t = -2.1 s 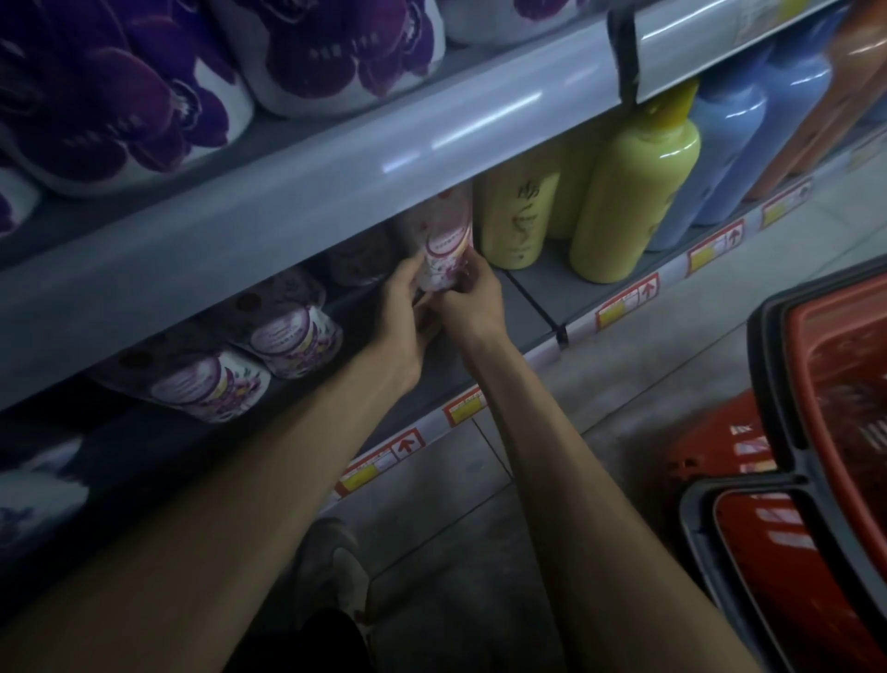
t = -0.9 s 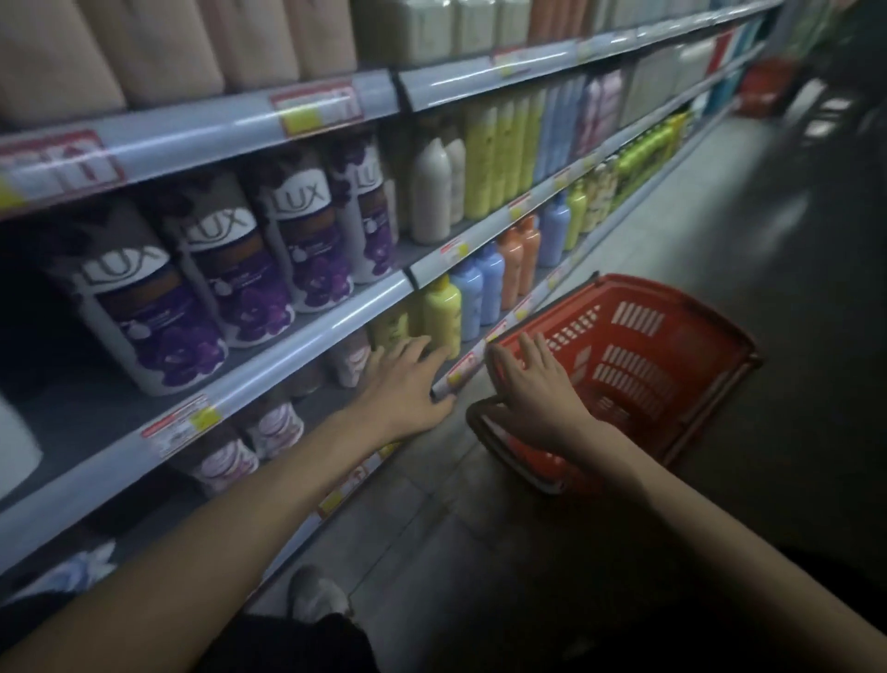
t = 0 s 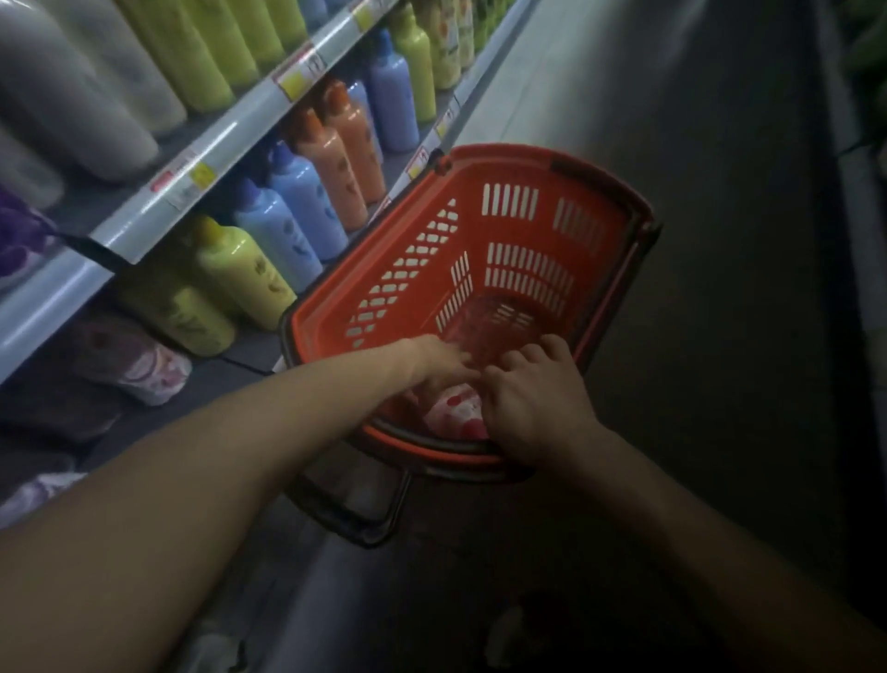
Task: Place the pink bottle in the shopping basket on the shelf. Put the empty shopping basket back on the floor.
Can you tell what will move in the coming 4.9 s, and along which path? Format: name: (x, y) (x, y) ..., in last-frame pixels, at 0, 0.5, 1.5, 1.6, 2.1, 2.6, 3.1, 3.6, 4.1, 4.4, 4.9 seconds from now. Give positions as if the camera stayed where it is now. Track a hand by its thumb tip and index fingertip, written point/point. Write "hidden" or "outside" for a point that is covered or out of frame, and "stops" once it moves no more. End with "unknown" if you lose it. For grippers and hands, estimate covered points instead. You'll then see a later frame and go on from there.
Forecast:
pink pump bottle: (452, 411) (470, 367) (65, 323) (18, 375) (67, 532) (100, 453) (108, 436) (78, 423) (79, 424) (79, 423) (86, 425)
left hand: (432, 415)/(470, 380) (470, 393)/(491, 352) (28, 331)/(4, 269) outside (67, 584)/(29, 530) (113, 473)/(72, 453) (105, 468)/(123, 471) (108, 459)/(105, 448) (114, 450)/(123, 445) (103, 446)/(127, 434) (159, 452)/(146, 432)
right hand: (477, 391)/(488, 386) (489, 400)/(502, 400) (22, 398)/(118, 317) outside/(63, 372) (46, 611)/(93, 512) (99, 486)/(114, 430) (163, 474)/(153, 437) (134, 455)/(127, 426) (148, 429)/(156, 386) (130, 413)/(157, 407) (165, 459)/(165, 384)

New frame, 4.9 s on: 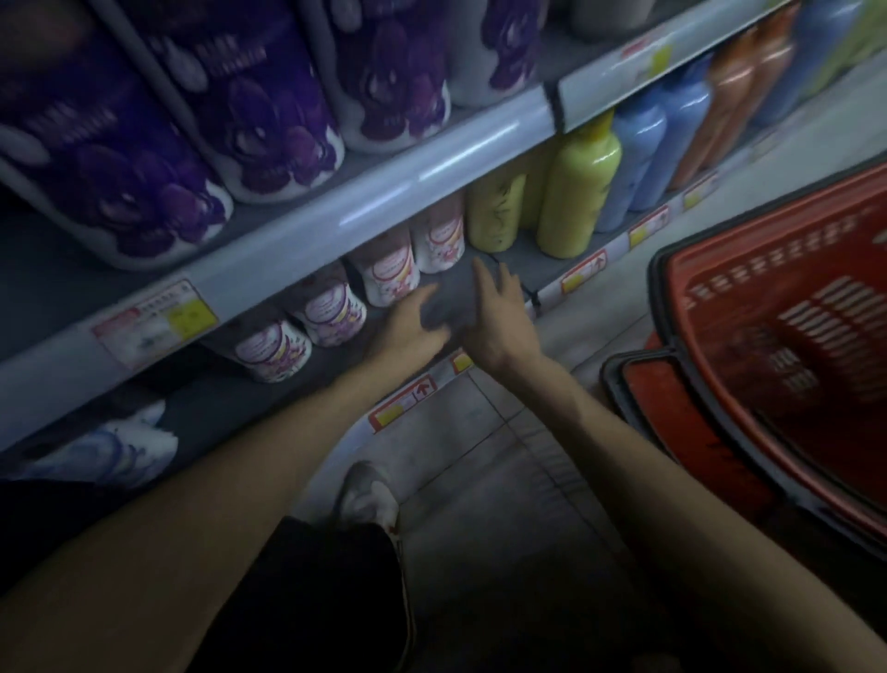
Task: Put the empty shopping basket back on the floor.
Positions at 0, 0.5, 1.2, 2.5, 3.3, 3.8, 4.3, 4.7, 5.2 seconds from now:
red shopping basket: (776, 361) (776, 361) (776, 361) (820, 473) outside hidden hidden hidden hidden
left hand: (457, 322)/(442, 297) (658, 323)/(622, 212) outside (660, 344)/(611, 303) outside unknown
right hand: (454, 330)/(479, 263) (654, 329)/(813, 124) outside outside unknown

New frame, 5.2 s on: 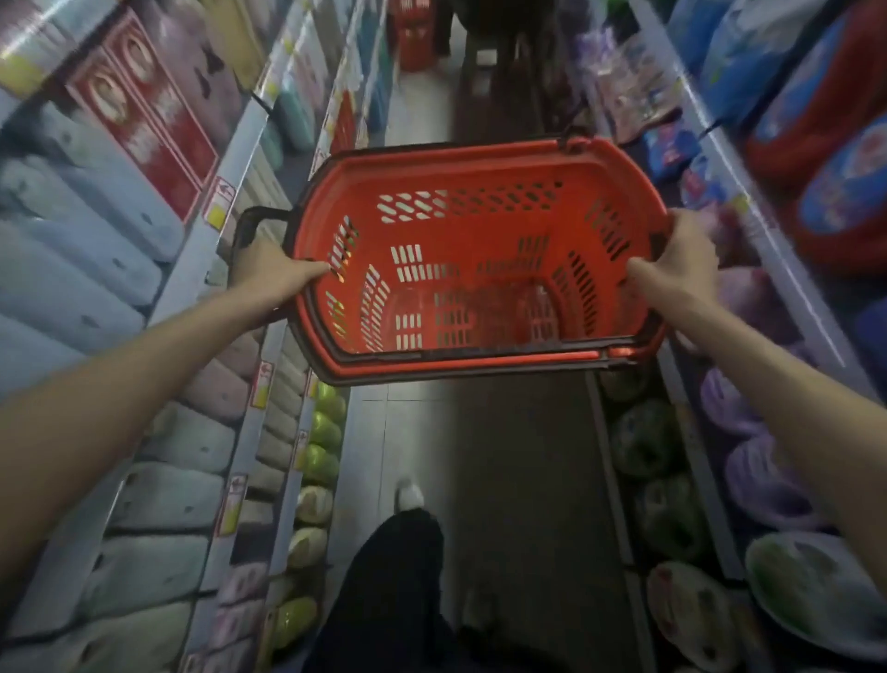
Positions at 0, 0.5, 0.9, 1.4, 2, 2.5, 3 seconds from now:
red shopping basket: (474, 261) (438, 75) outside outside outside (465, 23) (460, 55)
left hand: (333, 267)/(307, 268) (349, 96)/(328, 101) (400, 3)/(380, 8) outside outside (429, 46)/(416, 48) (432, 72)/(414, 73)
right hand: (633, 261)/(654, 235) (551, 91)/(566, 79) (563, 8)/(572, 0) outside outside (505, 37)/(511, 40) (497, 73)/(503, 76)

